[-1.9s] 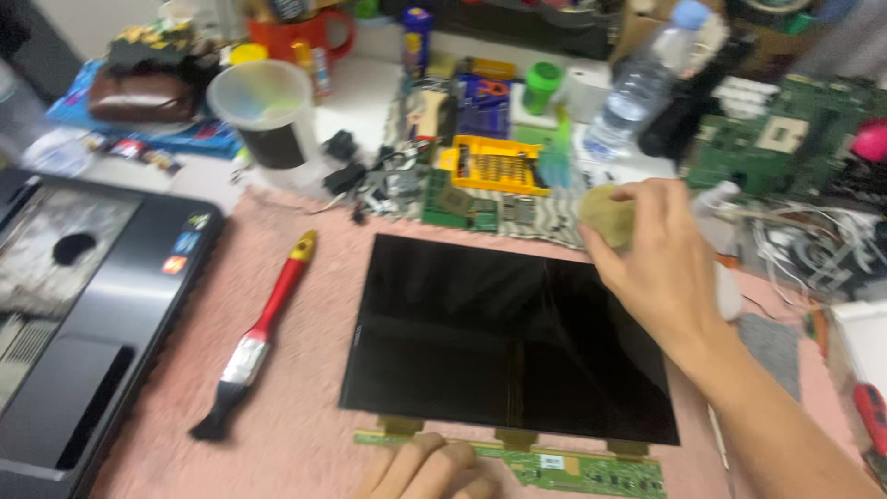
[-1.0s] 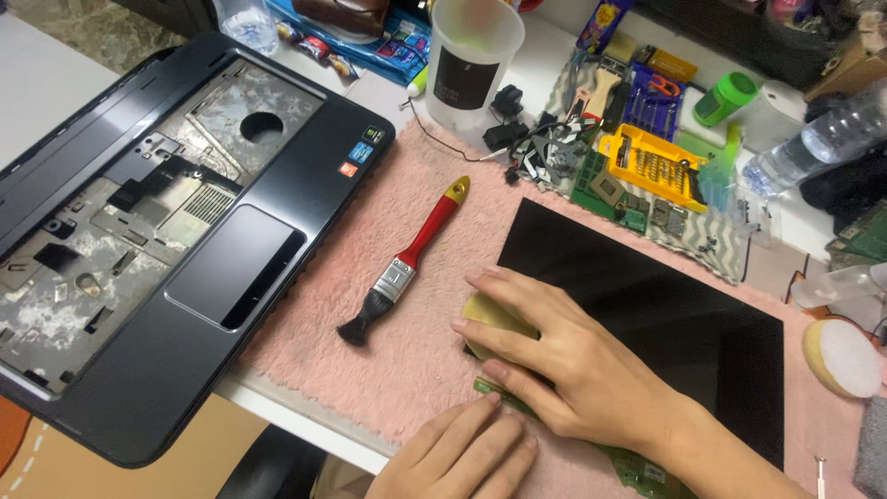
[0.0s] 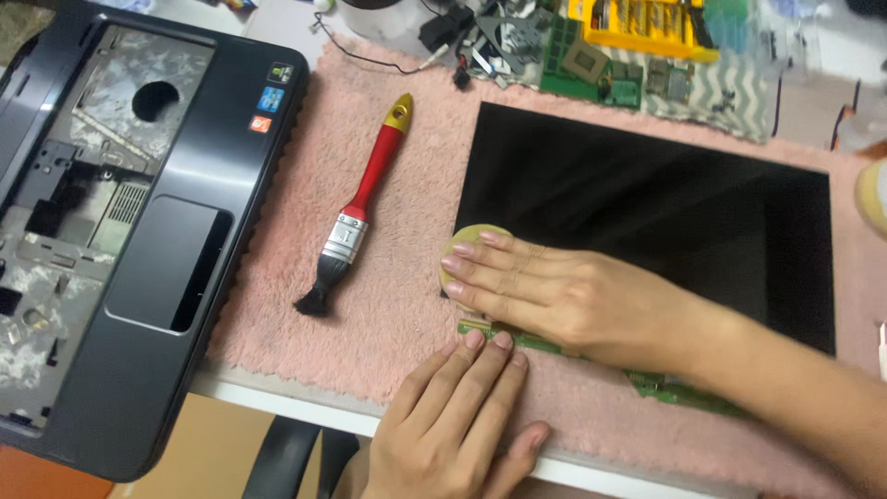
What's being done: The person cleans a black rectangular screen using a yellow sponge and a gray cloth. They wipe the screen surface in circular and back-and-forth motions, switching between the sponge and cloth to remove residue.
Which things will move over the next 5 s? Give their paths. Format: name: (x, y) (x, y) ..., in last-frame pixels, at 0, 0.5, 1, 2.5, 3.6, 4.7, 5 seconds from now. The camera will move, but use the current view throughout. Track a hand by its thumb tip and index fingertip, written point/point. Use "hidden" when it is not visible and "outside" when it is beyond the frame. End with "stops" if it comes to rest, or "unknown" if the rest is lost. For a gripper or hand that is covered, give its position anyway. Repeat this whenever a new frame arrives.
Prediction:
round yellow sponge: (477, 259) (570, 276) (796, 329) (687, 307) (462, 230) (791, 254) (499, 178)
left hand: (543, 421)/(522, 359) (550, 432)/(524, 355) (543, 435)/(517, 348) (567, 449)/(532, 350) (571, 447)/(521, 343) (563, 437)/(527, 345) (553, 437)/(521, 344)
right hand: (503, 317)/(449, 292) (608, 326)/(549, 297) (829, 388)/(774, 339) (713, 377)/(650, 337) (463, 282)/(429, 251) (814, 301)/(782, 250) (548, 223)/(468, 187)

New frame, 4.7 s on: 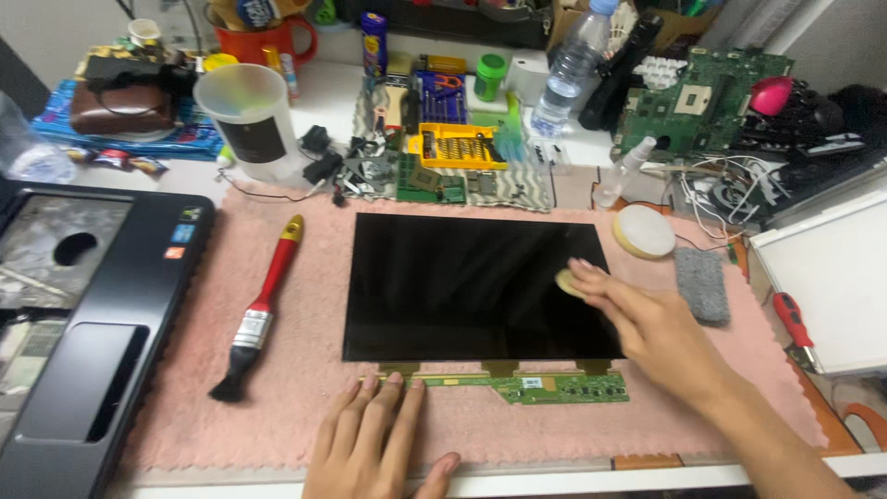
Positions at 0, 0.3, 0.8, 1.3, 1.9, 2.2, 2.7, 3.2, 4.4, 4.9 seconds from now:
round yellow sponge: (574, 281) (375, 263) (385, 283) (601, 285) (366, 292) (457, 278) (535, 246) (374, 259) (556, 281) (422, 265)
left hand: (458, 453)/(418, 384) (452, 457)/(413, 385) (455, 458)/(420, 389) (466, 463)/(427, 381) (409, 431)/(433, 413) (397, 424)/(432, 409) (476, 497)/(425, 408) (470, 498)/(425, 409) (395, 439)/(426, 418) (398, 469)/(419, 426)
right hand: (595, 308)/(568, 280) (418, 290)/(352, 272) (414, 320)/(358, 296) (609, 320)/(584, 287) (406, 326)/(336, 298) (474, 313)/(429, 288) (548, 274)/(523, 238) (383, 289)/(338, 269) (566, 267)/(563, 255) (410, 258)/(398, 243)

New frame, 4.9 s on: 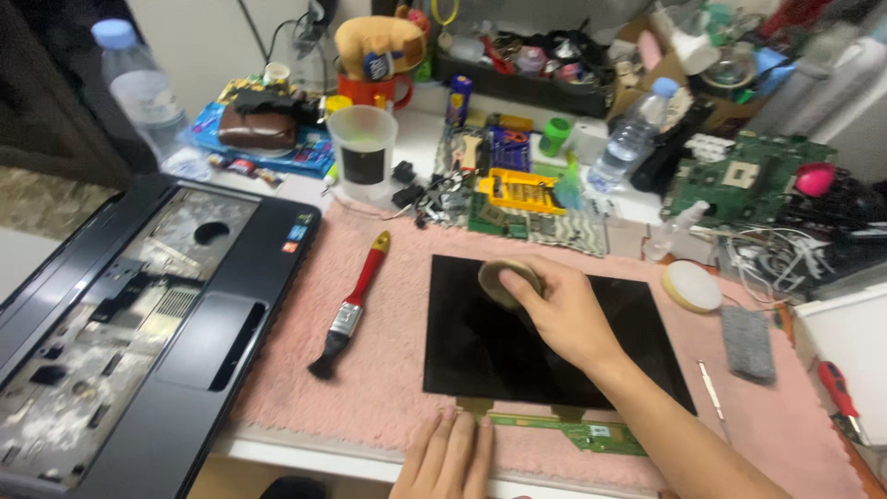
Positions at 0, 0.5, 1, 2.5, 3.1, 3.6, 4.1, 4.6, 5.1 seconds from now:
round yellow sponge: (509, 283) (443, 273) (446, 400) (501, 268) (528, 427) (524, 272) (555, 380) (592, 261) (589, 373)
left hand: (473, 460)/(489, 429) (477, 453)/(486, 425) (479, 466)/(481, 429) (531, 496)/(512, 481) (527, 490)/(515, 466) outside/(523, 447) (508, 453)/(517, 438) outside/(514, 436) outside/(521, 436)
right hand: (502, 275)/(488, 262) (441, 293)/(425, 262) (463, 419)/(424, 402) (502, 289)/(484, 257) (550, 467)/(507, 420) (528, 288)/(509, 258) (559, 415)/(530, 368) (596, 280)/(579, 250) (599, 406)/(568, 366)

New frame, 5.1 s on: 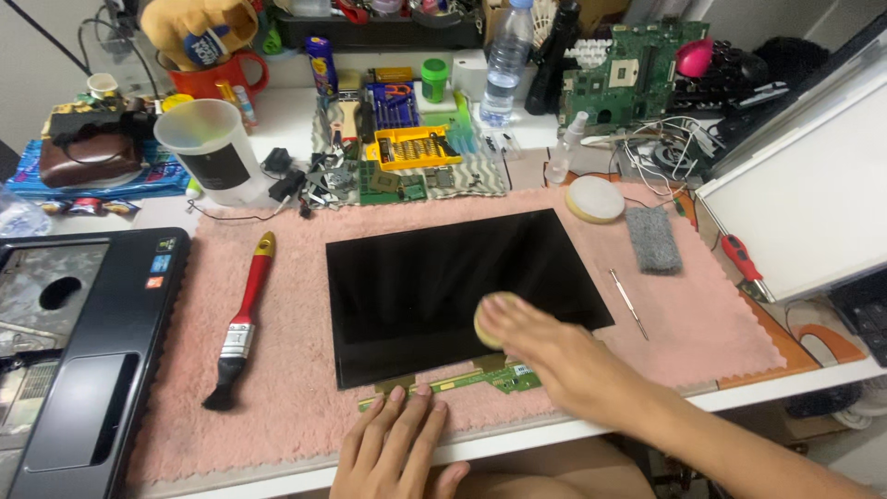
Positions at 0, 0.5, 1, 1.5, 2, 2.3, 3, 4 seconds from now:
round yellow sponge: (498, 320) (496, 203) (537, 320) (532, 206) (575, 303) (632, 310) (359, 359) (388, 354)
left hand: (468, 462)/(443, 403) (459, 453)/(436, 399) (449, 454)/(434, 403) (451, 451)/(429, 405) (434, 438)/(432, 409) (426, 423)/(434, 409) (450, 463)/(408, 412) (456, 459)/(408, 414)
right hand: (513, 349)/(477, 319) (502, 222)/(477, 196) (552, 349)/(512, 313) (539, 225)/(514, 196) (592, 333)/(559, 299) (651, 286)/(615, 269) (357, 363)/(345, 307) (399, 382)/(361, 354)

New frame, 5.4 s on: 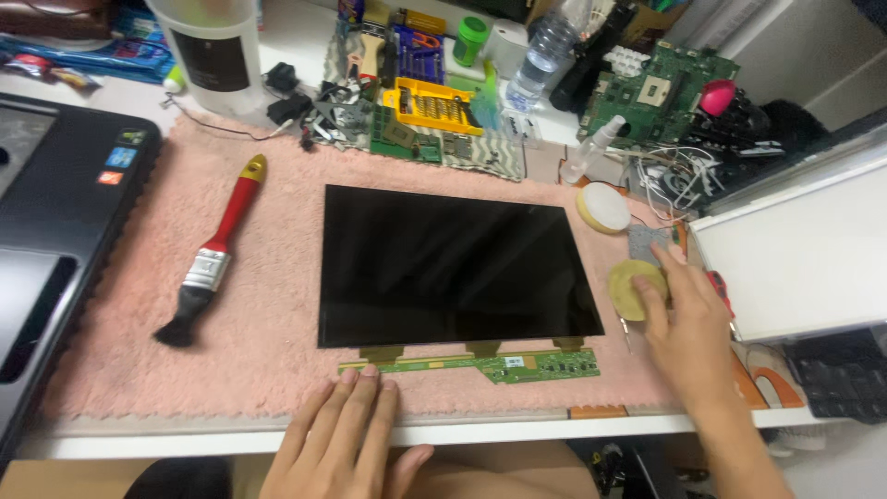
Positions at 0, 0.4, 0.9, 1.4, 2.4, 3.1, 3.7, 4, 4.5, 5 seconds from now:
round yellow sponge: (636, 290) (492, 262) (358, 291) (578, 298) (368, 278) (570, 262) (320, 257) (325, 262) (549, 258) (394, 219)
right hand: (644, 283)/(653, 247) (506, 279)/(495, 261) (386, 302)/(337, 305) (610, 318)/(559, 302) (427, 297)/(344, 284) (580, 288)/(554, 250) (315, 285)/(284, 247) (367, 295)/(298, 260) (552, 287)/(534, 255) (412, 244)/(368, 222)

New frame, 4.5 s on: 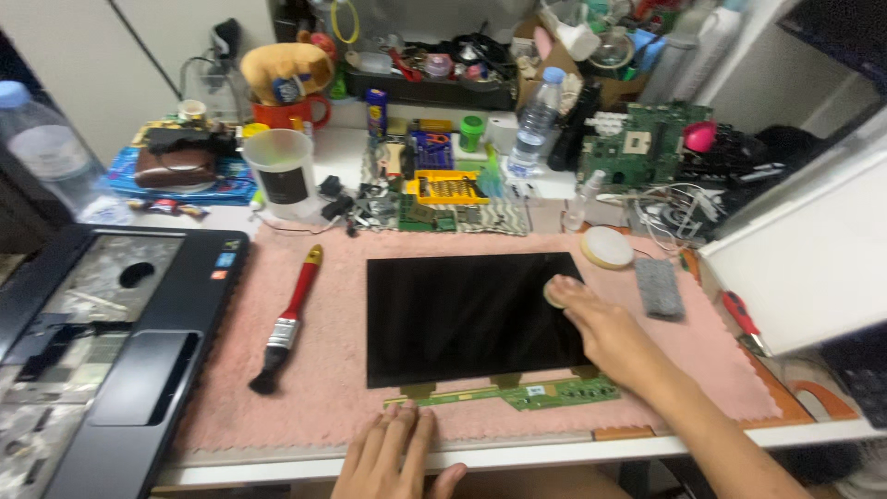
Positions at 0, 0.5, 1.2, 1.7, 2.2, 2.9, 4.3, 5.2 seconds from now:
round yellow sponge: (560, 291) (421, 273) (564, 272) (383, 270) (509, 262) (424, 251) hidden (457, 301)
left hand: (465, 465)/(428, 412) (465, 458)/(428, 408) (469, 458)/(431, 409) (470, 460)/(431, 410) (472, 460)/(432, 409) (475, 462)/(432, 410) (396, 420)/(397, 426) (391, 395)/(377, 367)
right hand: (567, 316)/(546, 290) (438, 292)/(402, 278) (574, 296)/(552, 269) (414, 295)/(361, 269) (519, 279)/(492, 262) (440, 265)/(415, 244) (419, 269)/(391, 250) (483, 307)/(444, 296)

